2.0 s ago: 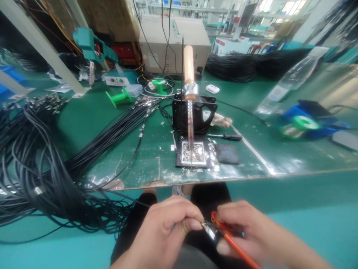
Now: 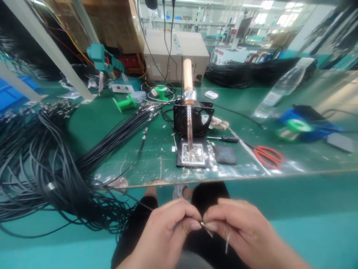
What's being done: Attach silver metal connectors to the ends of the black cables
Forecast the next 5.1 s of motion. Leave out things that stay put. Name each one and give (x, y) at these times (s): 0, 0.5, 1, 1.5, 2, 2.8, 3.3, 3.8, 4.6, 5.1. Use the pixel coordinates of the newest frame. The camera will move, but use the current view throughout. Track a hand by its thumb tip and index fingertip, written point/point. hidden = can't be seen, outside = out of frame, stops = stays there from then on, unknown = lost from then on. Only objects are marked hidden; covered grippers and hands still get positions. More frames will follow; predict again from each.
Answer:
black cable with silver connector: (202, 224) (199, 211) (196, 195) (197, 201) (195, 201) (194, 202) (197, 207) (197, 207) (196, 206) (196, 204)
short piece of solder wire: (227, 243) (208, 228) (212, 225) (216, 223) (203, 217) hidden hidden hidden hidden hidden
left hand: (196, 217)/(200, 232) (194, 212)/(200, 223) (192, 201)/(196, 208) (192, 206)/(199, 210) (190, 205)/(195, 216) (190, 205)/(198, 208) (195, 208)/(202, 208) (197, 205)/(199, 217) (194, 203)/(194, 218) (193, 202)/(192, 213)
right hand: (209, 222)/(206, 227) (218, 213)/(202, 212) (199, 197)/(196, 200) (209, 206)/(203, 199) (202, 202)/(196, 204) (204, 193)/(198, 197) (202, 200)/(202, 217) (202, 202)/(200, 218) (201, 201)/(200, 216) (200, 201)/(198, 215)

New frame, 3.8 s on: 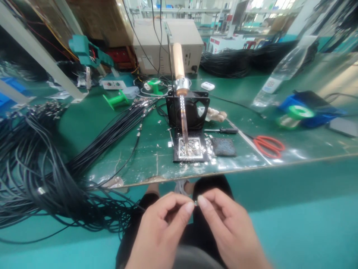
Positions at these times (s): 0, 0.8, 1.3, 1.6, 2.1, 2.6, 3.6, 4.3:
black cable with silver connector: (195, 203) (194, 202) (194, 200) (194, 200) (195, 198) (195, 198) (195, 189) (193, 183)
left hand: (194, 201)/(197, 213) (192, 199)/(192, 214) (191, 198)/(191, 209) (190, 198)/(191, 212) (193, 197)/(193, 207) (192, 195)/(191, 205) (191, 187)/(190, 197) (187, 182)/(186, 194)
right hand: (200, 198)/(199, 214) (199, 197)/(198, 212) (198, 197)/(197, 211) (197, 196)/(196, 211) (199, 194)/(197, 208) (198, 195)/(197, 207) (210, 194)/(209, 204) (214, 223)/(209, 219)

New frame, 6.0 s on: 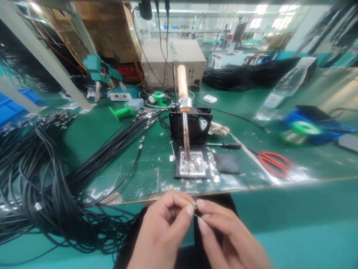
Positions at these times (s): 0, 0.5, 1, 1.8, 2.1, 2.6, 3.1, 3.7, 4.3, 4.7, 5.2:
black cable with silver connector: (195, 205) (195, 204) (194, 195) (190, 180) (190, 178) stops
short piece of solder wire: (197, 216) (198, 211) (197, 201) hidden hidden hidden hidden hidden hidden hidden hidden
left hand: (193, 203)/(192, 218) (194, 200)/(192, 215) (193, 192)/(192, 204) (189, 179)/(188, 189) (188, 176)/(188, 185) stops
right hand: (206, 223)/(202, 222) (202, 222)/(196, 222) (208, 207)/(197, 213) (200, 190)/(192, 193) (199, 187)/(192, 190) (198, 186)/(193, 189) (198, 185)/(191, 188) (199, 184)/(192, 185) (199, 186)/(191, 187) (198, 186)/(191, 187) (196, 184)/(190, 185)

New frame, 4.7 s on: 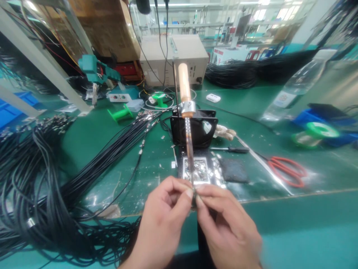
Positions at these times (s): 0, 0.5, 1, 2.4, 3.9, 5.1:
black cable with silver connector: (194, 191) (194, 190) (195, 190) (194, 191) (196, 196) (200, 236)
left hand: (192, 187)/(192, 198) (191, 187)/(192, 196) (192, 188)/(192, 198) (192, 188)/(192, 197) (193, 194)/(194, 206) (201, 256)/(200, 267)
right hand: (204, 200)/(196, 203) (202, 198)/(195, 201) (202, 198)/(196, 201) (202, 197)/(195, 200) (206, 205)/(199, 210) (211, 246)/(212, 264)

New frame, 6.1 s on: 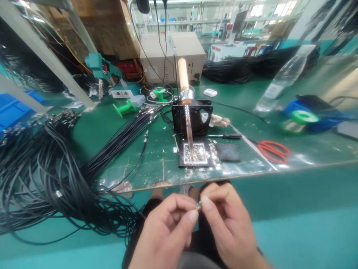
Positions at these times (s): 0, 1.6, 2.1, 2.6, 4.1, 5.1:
black cable with silver connector: (198, 206) hidden (182, 226) stops
dark grey cleaning pad: (228, 152) (228, 152) (228, 152) (225, 151) (214, 179) (191, 175)
black cable with white label: (145, 140) (145, 140) (144, 140) (139, 135) (152, 164) (152, 164)
left hand: (199, 208)/(196, 216) (175, 219)/(179, 219) (154, 123)/(150, 121) (142, 108)/(139, 109) (179, 176)/(180, 172) (188, 180)/(191, 171)

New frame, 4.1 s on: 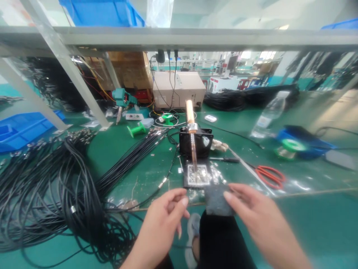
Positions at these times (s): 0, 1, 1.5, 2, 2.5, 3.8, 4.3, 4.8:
black cable with silver connector: (183, 247) (183, 247) (183, 247) (183, 247) (183, 247) hidden (205, 235) (206, 237)
dark grey cleaning pad: (219, 200) (198, 196) (198, 198) (198, 197) (200, 202) (230, 177) stops
left hand: (187, 196)/(186, 193) (195, 200)/(197, 191) (190, 197)/(190, 190) (191, 197)/(190, 190) (183, 191)/(181, 187) unknown
right hand: (226, 191)/(224, 187) (206, 195)/(199, 193) (206, 193)/(203, 191) (205, 192)/(201, 190) (212, 193)/(208, 190) unknown

